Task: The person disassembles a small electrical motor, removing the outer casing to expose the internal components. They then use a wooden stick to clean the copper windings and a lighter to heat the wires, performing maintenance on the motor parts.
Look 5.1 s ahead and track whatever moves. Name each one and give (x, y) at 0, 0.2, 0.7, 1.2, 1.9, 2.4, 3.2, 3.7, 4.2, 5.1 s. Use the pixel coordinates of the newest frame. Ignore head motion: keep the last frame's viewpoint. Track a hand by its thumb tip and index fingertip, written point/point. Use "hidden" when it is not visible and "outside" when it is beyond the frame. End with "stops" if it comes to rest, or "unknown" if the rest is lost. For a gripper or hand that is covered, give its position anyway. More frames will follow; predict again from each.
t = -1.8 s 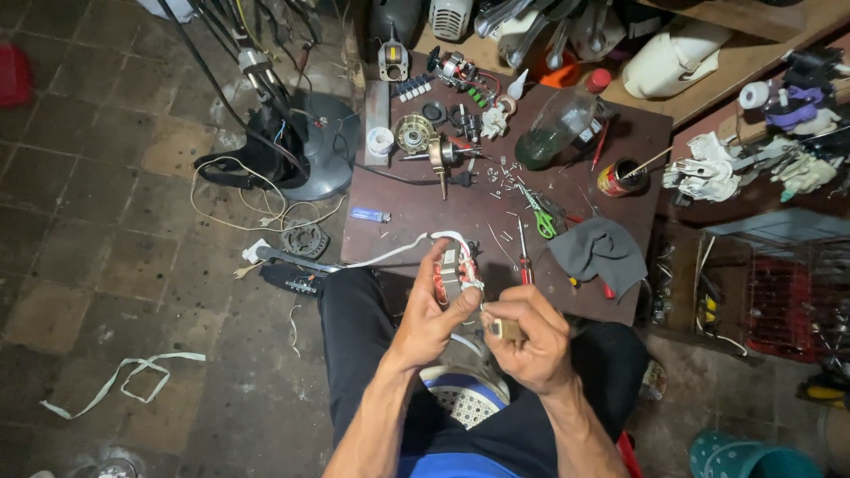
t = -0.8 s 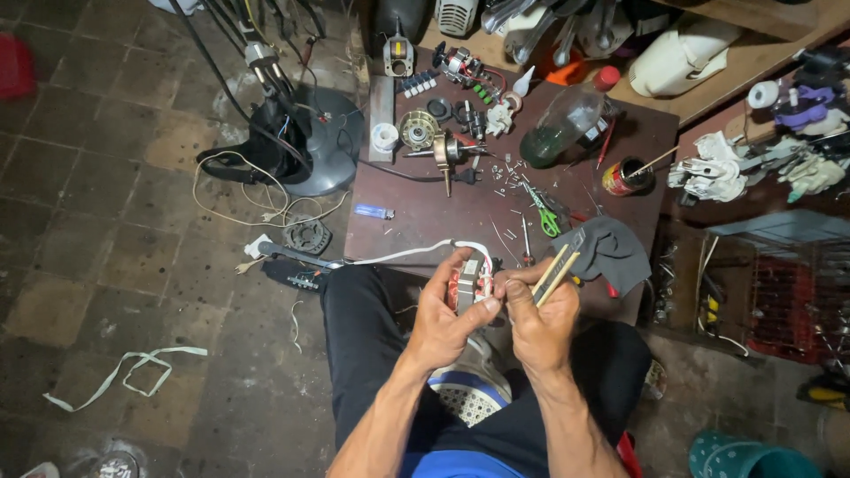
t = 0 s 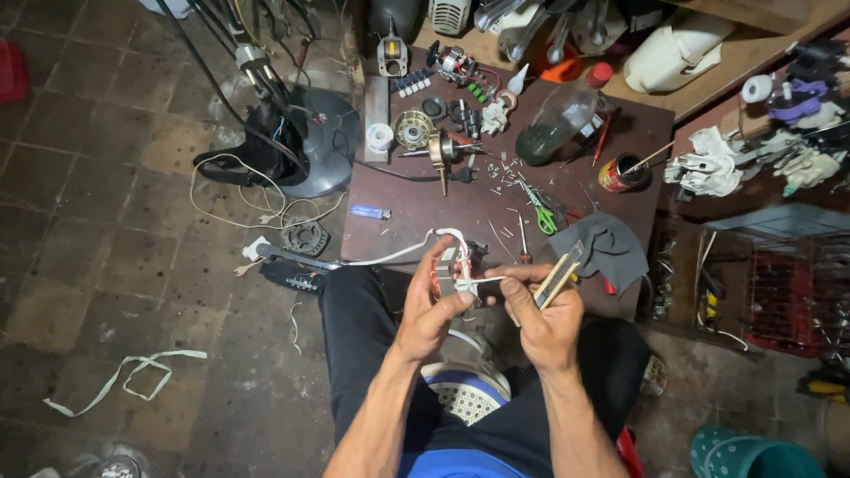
flat wooden stick tool with blade: (558, 276) (556, 281) (529, 282) (514, 275) (531, 292) (540, 288) (499, 318) (502, 318) (499, 267) (487, 278)
left hand: (477, 296)/(459, 236) (464, 291)/(453, 235) (445, 288)/(452, 241) (449, 299)/(456, 239) (466, 295)/(452, 242) (471, 296)/(447, 242) (477, 294)/(457, 243) (481, 300)/(462, 247) (470, 283)/(451, 236) (457, 274)/(455, 241)
right hand: (506, 277)/(502, 274) (509, 274)/(503, 268) (477, 294)/(495, 256) (474, 297)/(494, 274) (487, 290)/(516, 296) (493, 286)/(508, 279) (492, 286)/(490, 290) (486, 286)/(486, 292) (479, 271)/(479, 266) (475, 273)/(466, 263)

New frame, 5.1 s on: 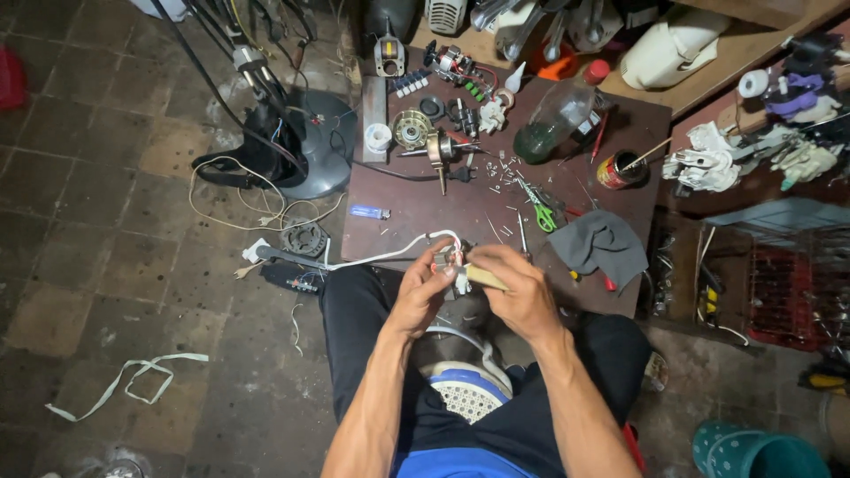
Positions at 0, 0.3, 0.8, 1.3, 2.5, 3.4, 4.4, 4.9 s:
flat wooden stick tool with blade: (486, 278) (476, 282) (492, 239) (507, 259) (493, 300) (499, 238) (489, 262) (490, 247)
left hand: (456, 274)/(454, 241) (457, 284)/(452, 244) (471, 286)/(440, 237) (476, 288)/(451, 240) (470, 281)/(462, 243) (471, 289)/(444, 236) stops
right hand: (474, 273)/(465, 263) (477, 277)/(470, 271) (475, 269)/(485, 274) (479, 270)/(476, 259) (493, 278)/(483, 272) (477, 271)/(484, 275) (478, 267)/(483, 276) (470, 271)/(478, 285)

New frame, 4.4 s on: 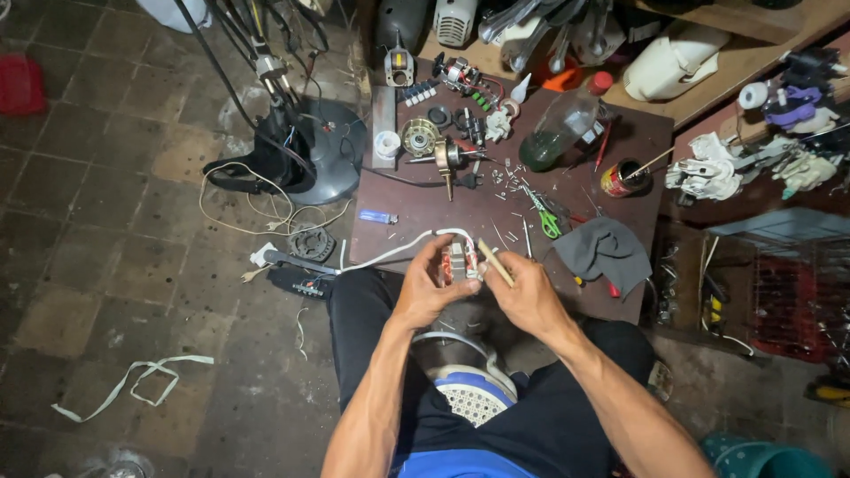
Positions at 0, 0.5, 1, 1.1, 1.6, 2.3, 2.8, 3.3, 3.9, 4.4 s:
motor stator with copper windings and white cable: (458, 262) (456, 263) (453, 263) (455, 262) (451, 265) (446, 255) (438, 255) (426, 261) (386, 259) (404, 250)
flat wooden stick tool with blade: (495, 263) (497, 248) (518, 275) (501, 307) (473, 316) (480, 236) (491, 235) (498, 242) (511, 244) (511, 244)
blue lighter: (379, 216) (379, 216) (379, 216) (379, 216) (379, 216) (379, 216) (379, 216) (379, 216) (376, 215) (408, 218)
left hand: (478, 289)/(454, 237) (479, 290)/(452, 245) (464, 280)/(451, 236) (463, 279)/(451, 235) (466, 280)/(458, 242) (465, 278)/(443, 237) (449, 272)/(434, 238) (436, 275)/(424, 242) (387, 274)/(382, 237) (410, 263)/(403, 231)
right hand: (485, 269)/(489, 277) (477, 272)/(484, 286) (497, 274)/(498, 274) (496, 288)/(486, 284) (483, 291)/(467, 280) (471, 268)/(482, 271) (487, 237)/(474, 258) (502, 262)/(514, 257) (385, 232)/(381, 216) (535, 228)/(535, 220)

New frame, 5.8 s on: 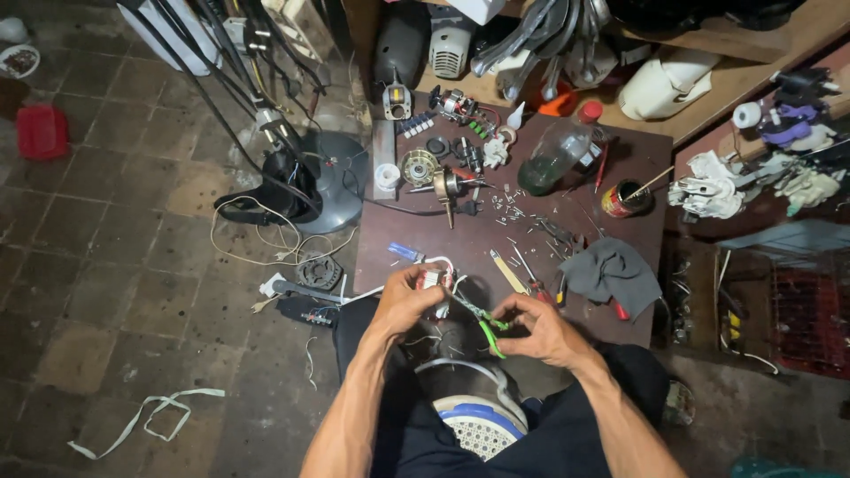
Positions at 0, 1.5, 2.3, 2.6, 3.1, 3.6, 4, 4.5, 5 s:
motor stator with copper windings and white cable: (433, 285) (436, 282) (423, 275) (409, 274) (406, 275) (400, 267) (415, 269) (431, 269) (433, 269)
green-handled scissors: (485, 323) (508, 314) (544, 249) (545, 268) stops
blue lighter: (406, 252) (406, 252) (406, 252) (406, 252) (406, 252) (410, 246) (478, 283) (485, 313) (483, 310)
left hand: (450, 295)/(445, 274) (449, 298)/(446, 271) (438, 283)/(431, 258) (414, 279)/(410, 256) (404, 277)/(403, 257) (413, 279)/(398, 247) (432, 296)/(406, 246) (449, 299)/(429, 248) (455, 299)/(435, 248)
right hand: (493, 350)/(494, 314) (487, 329)/(498, 310) (518, 275)/(517, 267) (570, 277)/(579, 270) (565, 283)/(572, 276) (424, 275)/(424, 265) (485, 283)/(489, 275) (480, 297)/(465, 275) (477, 291)/(471, 275)

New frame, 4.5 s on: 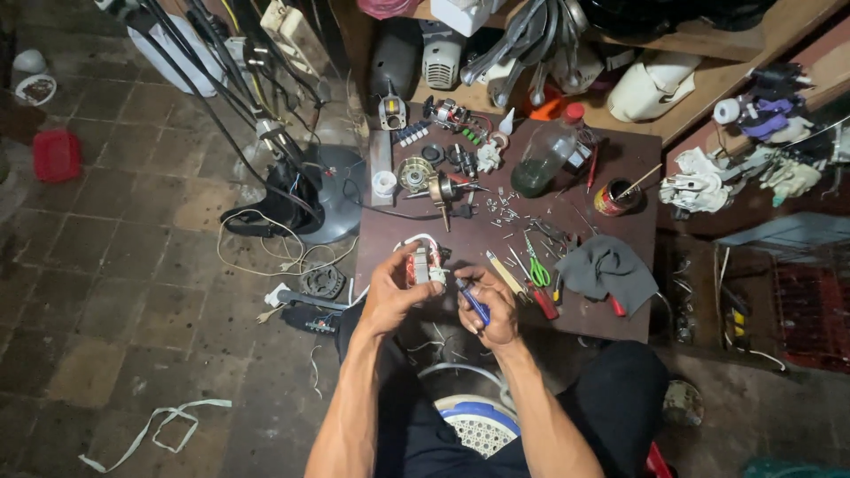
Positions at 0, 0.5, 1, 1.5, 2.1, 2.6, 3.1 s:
blue lighter: (474, 303) (473, 299) (475, 300) (475, 300) (477, 299) (504, 252) (479, 253)
right hand: (473, 292)/(458, 272) (470, 286)/(463, 271) (471, 288)/(465, 274) (472, 288)/(466, 273) (477, 287)/(468, 263) (509, 271)/(517, 254) (478, 280)/(489, 263)

